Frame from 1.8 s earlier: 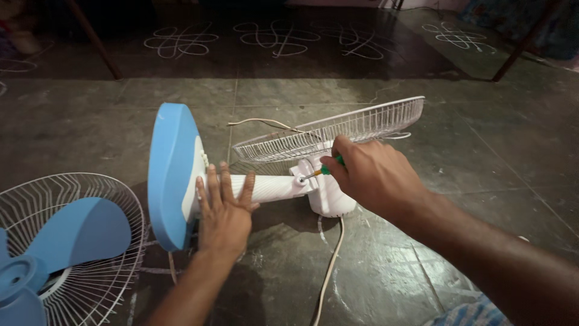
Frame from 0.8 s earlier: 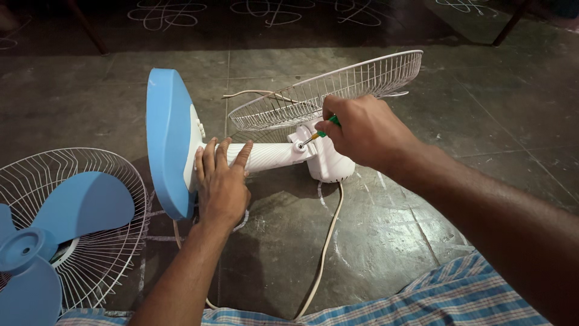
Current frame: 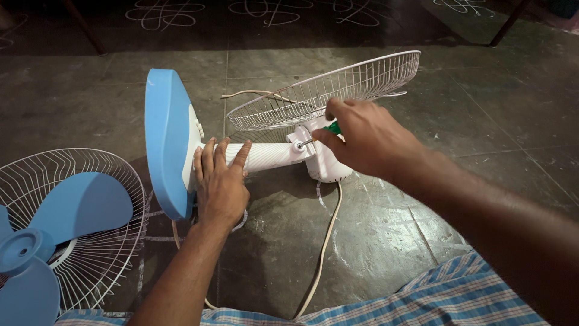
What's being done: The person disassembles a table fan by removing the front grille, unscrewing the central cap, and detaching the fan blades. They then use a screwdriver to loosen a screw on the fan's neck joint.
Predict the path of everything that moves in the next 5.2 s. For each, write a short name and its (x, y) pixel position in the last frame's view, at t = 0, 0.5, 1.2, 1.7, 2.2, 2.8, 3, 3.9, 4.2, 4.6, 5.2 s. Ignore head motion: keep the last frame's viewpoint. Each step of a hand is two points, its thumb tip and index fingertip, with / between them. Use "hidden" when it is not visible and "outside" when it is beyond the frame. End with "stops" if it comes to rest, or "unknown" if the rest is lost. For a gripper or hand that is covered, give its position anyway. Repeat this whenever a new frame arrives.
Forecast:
green-handled screwdriver: (325, 133) (326, 138) (327, 137) (322, 135) (321, 134) (317, 136) (318, 134) (316, 138) (310, 139) (318, 139) (316, 144)
left hand: (241, 174)/(247, 143) (239, 175)/(247, 142) (240, 174)/(246, 141) (240, 174)/(246, 142) (238, 177)/(245, 144) (241, 175)/(246, 142) (239, 175)/(246, 143) (239, 175)/(245, 144) (238, 184)/(245, 144) (248, 177)/(246, 142) (277, 188)/(258, 143)
right hand: (315, 135)/(331, 124) (336, 138)/(338, 136) (320, 137)/(333, 135) (333, 138)/(328, 136) (326, 140)/(325, 128) (308, 131)/(330, 142) (320, 133)/(330, 137) (321, 134)/(327, 140) (331, 135)/(312, 141) (316, 140)/(321, 139) (329, 143)/(311, 143)

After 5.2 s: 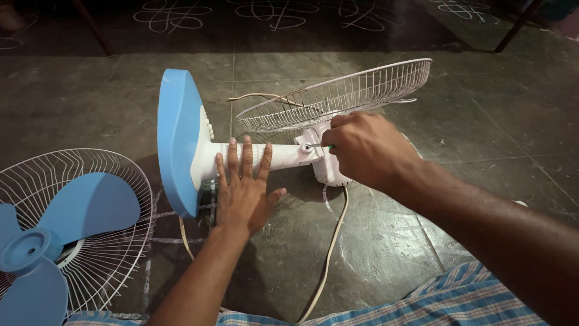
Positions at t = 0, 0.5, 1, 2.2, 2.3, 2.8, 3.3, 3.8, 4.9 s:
right hand: (341, 144)/(323, 144) (329, 136)/(348, 147) (342, 142)/(329, 146) (341, 144)/(331, 150) (341, 146)/(329, 149) (336, 134)/(353, 147) (339, 135)/(330, 140) (327, 139)/(343, 147) (339, 137)/(344, 147)

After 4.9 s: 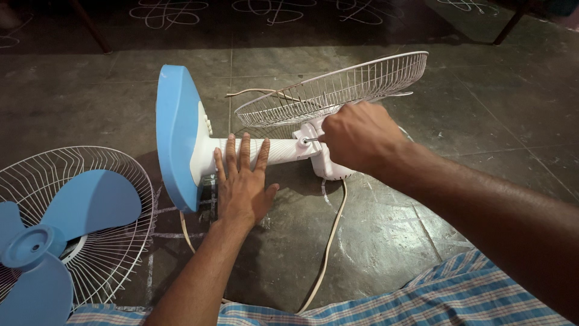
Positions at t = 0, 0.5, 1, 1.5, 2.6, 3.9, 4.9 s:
green-handled screwdriver: (321, 139) (327, 138) (328, 129) (319, 136) (322, 134) (322, 127) (321, 127)
right hand: (336, 133)/(341, 143) (326, 138)/(342, 139) (332, 126)/(336, 118) (323, 121)/(333, 128) (332, 123)/(334, 128) (335, 118)/(333, 118) (348, 130)/(333, 113)

